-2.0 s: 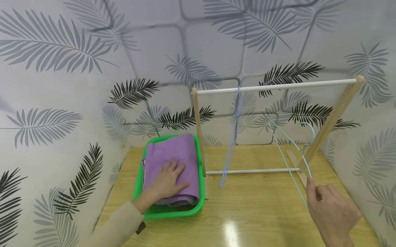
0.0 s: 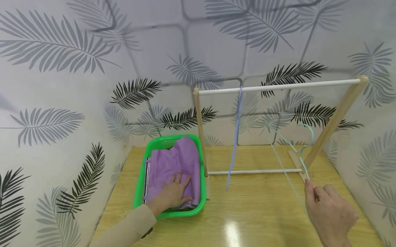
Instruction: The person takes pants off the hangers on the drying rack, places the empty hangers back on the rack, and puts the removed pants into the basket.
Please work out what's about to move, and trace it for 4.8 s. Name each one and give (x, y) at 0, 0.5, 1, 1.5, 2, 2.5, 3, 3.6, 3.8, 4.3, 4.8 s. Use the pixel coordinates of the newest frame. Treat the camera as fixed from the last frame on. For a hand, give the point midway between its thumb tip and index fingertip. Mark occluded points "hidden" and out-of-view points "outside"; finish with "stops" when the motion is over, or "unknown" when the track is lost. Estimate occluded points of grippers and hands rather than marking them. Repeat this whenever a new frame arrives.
left hand: (193, 182) (191, 177) (195, 160) (201, 161) (199, 165) (198, 168) (198, 168) (189, 163) (182, 162) (173, 167) (174, 169)

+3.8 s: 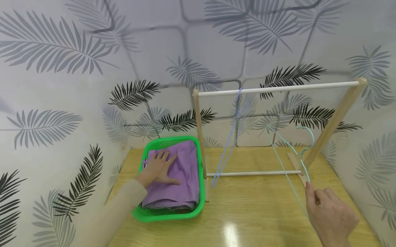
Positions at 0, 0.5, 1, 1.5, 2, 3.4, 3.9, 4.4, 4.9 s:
mint green hanger: (293, 158) (294, 158) (294, 158) (292, 158) (294, 158) (295, 156) (295, 157) (297, 155) (298, 152)
left hand: (181, 164) (172, 169) (173, 171) (173, 172) (173, 171) (198, 150) (199, 142) (202, 143) (203, 142)
right hand: (305, 187) (305, 188) (306, 191) (304, 190) (307, 189) (307, 185) (306, 185) (308, 183) (310, 180)

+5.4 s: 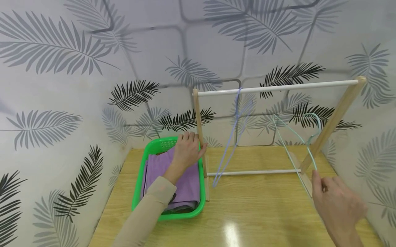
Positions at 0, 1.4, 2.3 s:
mint green hanger: (299, 147) (303, 121) (294, 116)
right hand: (310, 174) (316, 146) (305, 138)

